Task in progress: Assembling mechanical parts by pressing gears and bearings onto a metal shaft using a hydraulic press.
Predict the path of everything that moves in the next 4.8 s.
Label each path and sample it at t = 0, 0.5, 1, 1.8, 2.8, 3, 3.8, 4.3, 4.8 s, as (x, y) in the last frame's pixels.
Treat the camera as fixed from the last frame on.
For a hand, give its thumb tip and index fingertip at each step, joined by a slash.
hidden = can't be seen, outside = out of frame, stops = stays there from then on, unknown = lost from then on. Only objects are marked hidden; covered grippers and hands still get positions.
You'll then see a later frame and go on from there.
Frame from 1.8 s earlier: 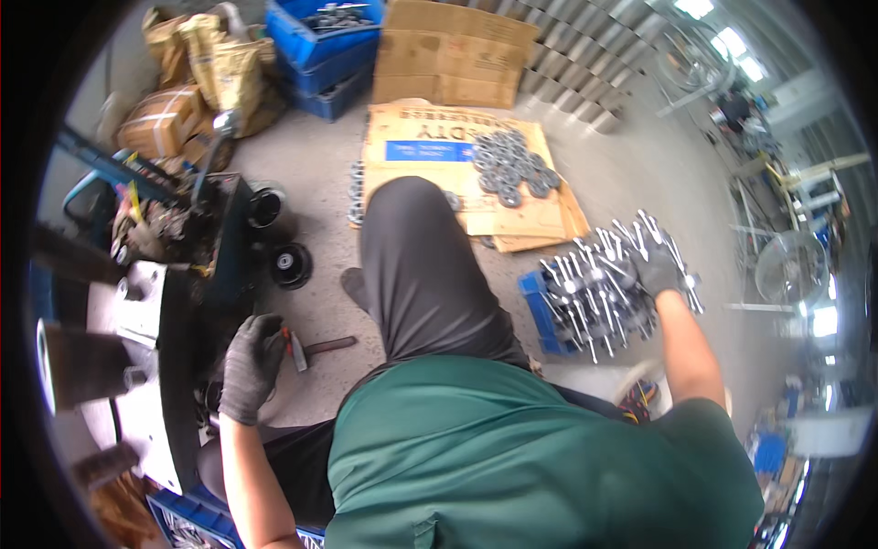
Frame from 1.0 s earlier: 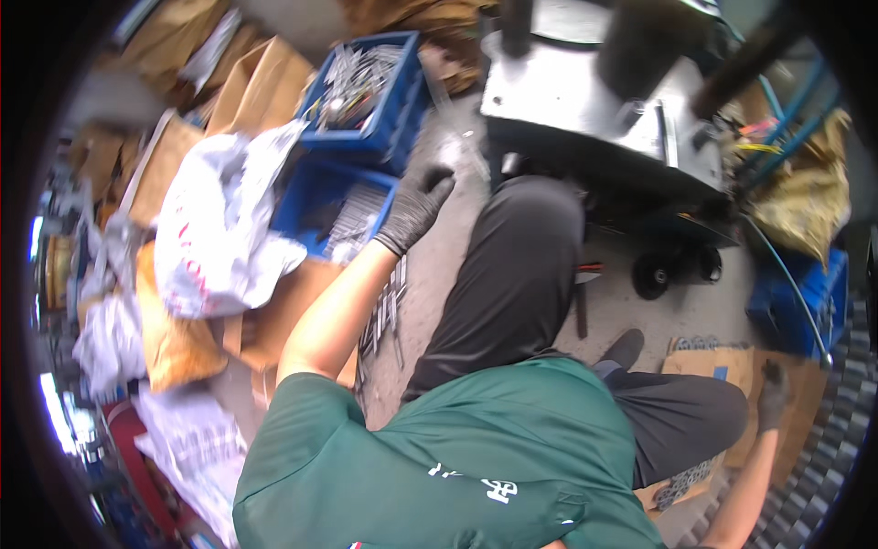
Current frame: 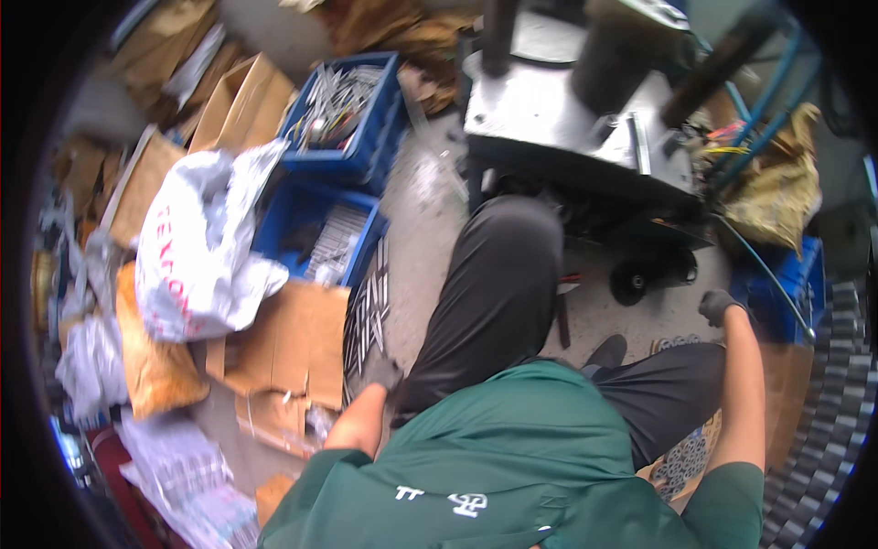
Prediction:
steel shaft: (376, 346) (368, 276) (613, 75) (653, 160) (676, 203) (705, 291) (640, 436) (639, 418) (630, 419)
left hand: (400, 366)/(393, 362) (374, 295)/(361, 271) (641, 137)/(638, 126) (642, 191)/(644, 199) (642, 226)/(646, 219) (637, 249)/(643, 247) (589, 268)/(593, 262) (582, 274)/(587, 266) (567, 274)/(573, 265)
right hand: (703, 309)/(703, 314) (693, 228)/(690, 209) (658, 158)/(683, 137) (668, 146)/(673, 137) (653, 196)/(635, 198) (704, 279)/(695, 274) (655, 440)/(644, 433) (641, 404)/(640, 410) (638, 407)/(635, 425)

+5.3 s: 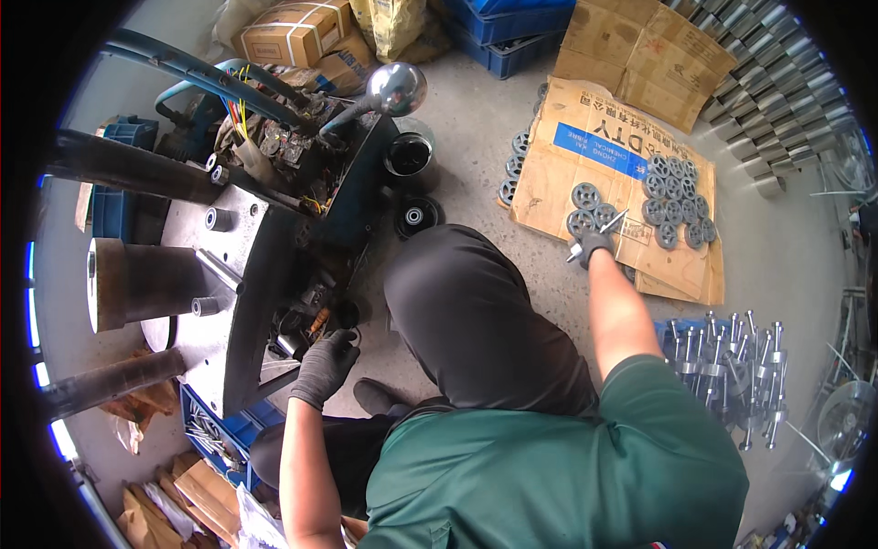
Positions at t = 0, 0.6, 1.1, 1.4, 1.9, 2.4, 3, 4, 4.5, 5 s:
steel shaft: (597, 236) (568, 258) (556, 229) (427, 174) (297, 309) (291, 307) (266, 305) (71, 291) (77, 261) (73, 261)
small steel bearing: (605, 229) (555, 255) (489, 210) (421, 169) (282, 302) (274, 300) (249, 296) (50, 289) (66, 259) (65, 257)
gray metal gear: (579, 250) (535, 242) (475, 233) (421, 227) (299, 377) (285, 363) (266, 361) (96, 293) (94, 263) (93, 263)
long steel sleeve tube: (219, 270) (219, 270) (219, 270) (219, 270) (219, 271) (219, 270) (190, 231) hidden hidden hidden
blue press lever with ball knob: (354, 111) (354, 111) (354, 111) (354, 111) (317, 144) (355, 115) (349, 118) (340, 130) (344, 128) (376, 141)
left hand: (353, 352)/(350, 337) (347, 361)/(343, 346) (348, 356)/(340, 341) (347, 309)/(331, 287) (304, 306)/(320, 299) (299, 296)/(309, 296) (275, 307)/(279, 297) (64, 277)/(65, 277) (83, 255)/(83, 253) (76, 246)/(70, 253)
right hand: (575, 232)/(577, 239) (565, 256)/(570, 245) (554, 239)/(546, 223) (425, 200)/(428, 184) (284, 175)/(270, 176) (379, 177)/(347, 104) (374, 143)/(376, 135) (349, 172)/(341, 141) (366, 185)/(346, 150) (432, 213)/(416, 197)

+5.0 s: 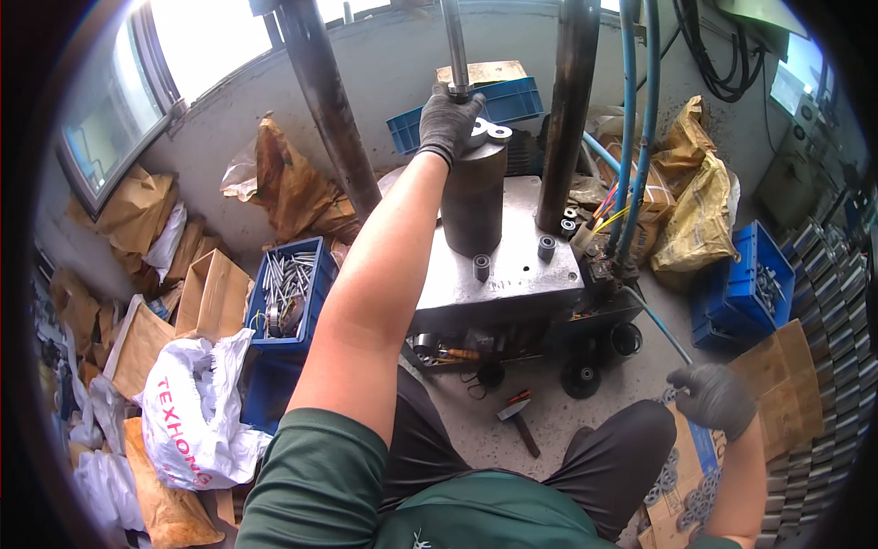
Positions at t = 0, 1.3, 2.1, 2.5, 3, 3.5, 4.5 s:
blue press lever with ball knob: (664, 331) (660, 326) (658, 341) (661, 341) (662, 331) (675, 265) (665, 330)
left hand: (481, 108)/(465, 97) (472, 84)/(450, 61) (470, 84)/(450, 61) (474, 84)/(452, 60) (480, 89)/(454, 63) (471, 104)/(451, 67) (469, 103)/(459, 90)
right hand: (681, 395)/(676, 381) (686, 379)/(683, 366) (668, 406)/(670, 401) (675, 403)/(674, 396) (689, 387)/(683, 381) (729, 192)/(727, 186) (688, 392)/(682, 377)

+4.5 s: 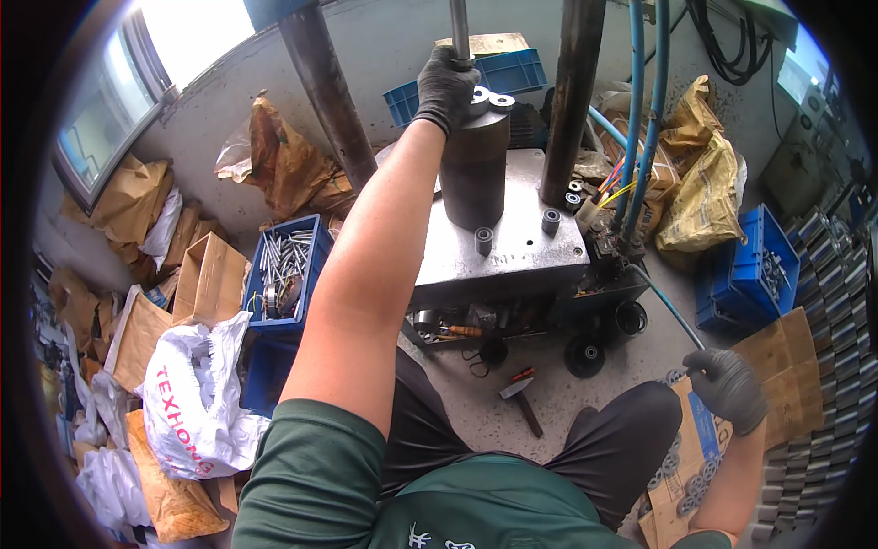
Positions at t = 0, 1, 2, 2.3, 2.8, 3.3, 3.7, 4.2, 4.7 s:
blue press lever with ball knob: (674, 312) (671, 315) (670, 314) (671, 304) (674, 310) (671, 302) (693, 242) (691, 226) (703, 235)
left hand: (474, 73)/(463, 59) (448, 58)/(456, 53) (465, 46)/(472, 60) (465, 47)/(473, 62) (466, 50)/(473, 65) (466, 49)/(474, 63) (466, 48)/(475, 62) (406, 48)/(424, 56) (439, 82)/(435, 78)
right hand: (698, 377)/(692, 361) (695, 384)/(687, 370) (687, 378)/(686, 371) (702, 358)/(697, 344) (700, 374)/(690, 361) (707, 350)/(701, 336) (752, 158)/(749, 150) (734, 135)/(733, 132) (747, 154)/(748, 151)

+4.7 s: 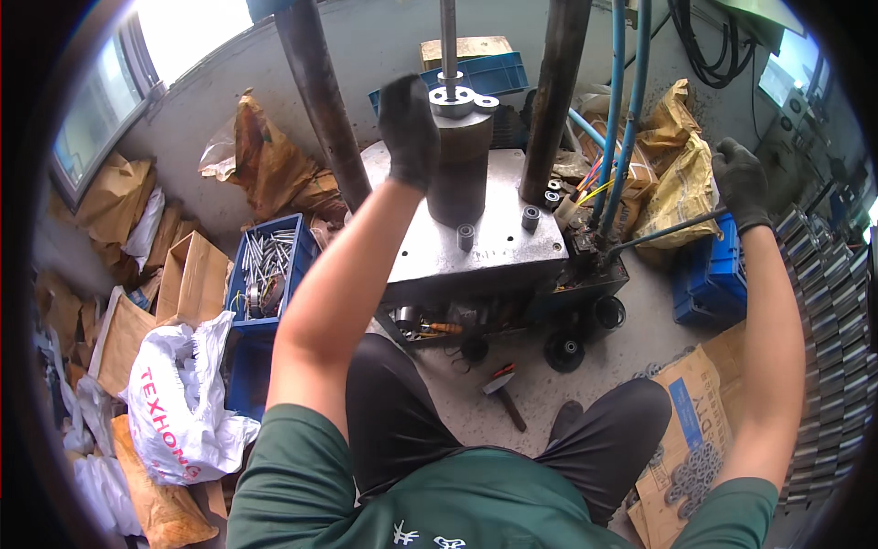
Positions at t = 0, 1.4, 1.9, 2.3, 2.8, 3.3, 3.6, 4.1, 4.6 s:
steel shaft: (451, 88) (451, 88) (451, 83) (448, 83) (446, 84) (443, 85) (441, 72) (451, 84) (463, 77)
small steel bearing: (450, 75) (450, 75) (453, 72) (448, 74) (441, 77) (445, 75) (411, 70) (412, 69) (439, 49)
gray metal gear: (451, 102) (451, 102) (454, 100) (452, 100) (447, 99) (454, 96) (436, 70) (441, 77) (462, 65)
long steel sleeve tube: (449, 34) (449, 34) (448, 25) (440, 27) (434, 31) (440, 30) (355, 68) (353, 59) (393, 12)
blue press lever with ball knob: (675, 228) (679, 286) (679, 286) (679, 286) (679, 286) (679, 286) (679, 286) (679, 286) (678, 257)
left hand: (421, 83)/(417, 79) (520, 278)/(517, 251) (443, 55)/(418, 52) (445, 72)/(439, 71) (456, 85)/(441, 73) (460, 82)/(450, 76) (438, 61)/(412, 50) (434, 67)/(420, 64) (457, 55)/(450, 48)
right hand: (718, 150)/(719, 148) (520, 298)/(520, 277) (541, 280)/(544, 270) (539, 279)/(541, 268) (522, 163)/(523, 151) (478, 104)/(475, 93) (470, 105)/(473, 92) (465, 105)/(476, 83) (612, 236)/(602, 228)

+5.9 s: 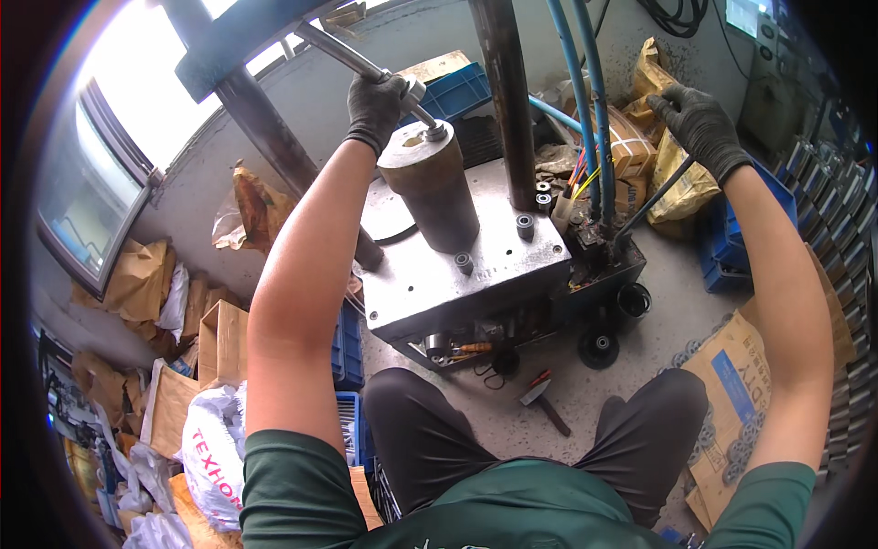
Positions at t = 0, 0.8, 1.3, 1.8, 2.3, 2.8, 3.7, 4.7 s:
steel shaft: (416, 108) (427, 102) stops
small steel bearing: (384, 78) (416, 58) stops
gray metal gear: (410, 93) (431, 84) (429, 86) (438, 85) (432, 86) (432, 87) (439, 86) (433, 91)
long steel sleeve tube: (339, 51) (397, 29) (391, 27) (404, 17) (397, 21) (396, 23) (406, 26) (398, 21)
blue press lever with ball knob: (661, 191) (664, 225) (645, 261) (656, 281) (657, 285) (656, 282) (661, 215) (652, 270)
left hand: (401, 81)/(398, 82) (429, 64)/(420, 62) stops
right hand: (654, 102)/(669, 101) (702, 166)/(701, 159) (691, 283)/(677, 273) (699, 333)/(694, 332) (690, 348)/(693, 336) (696, 337)/(689, 328) (699, 124)/(693, 86) (702, 290)/(688, 273)

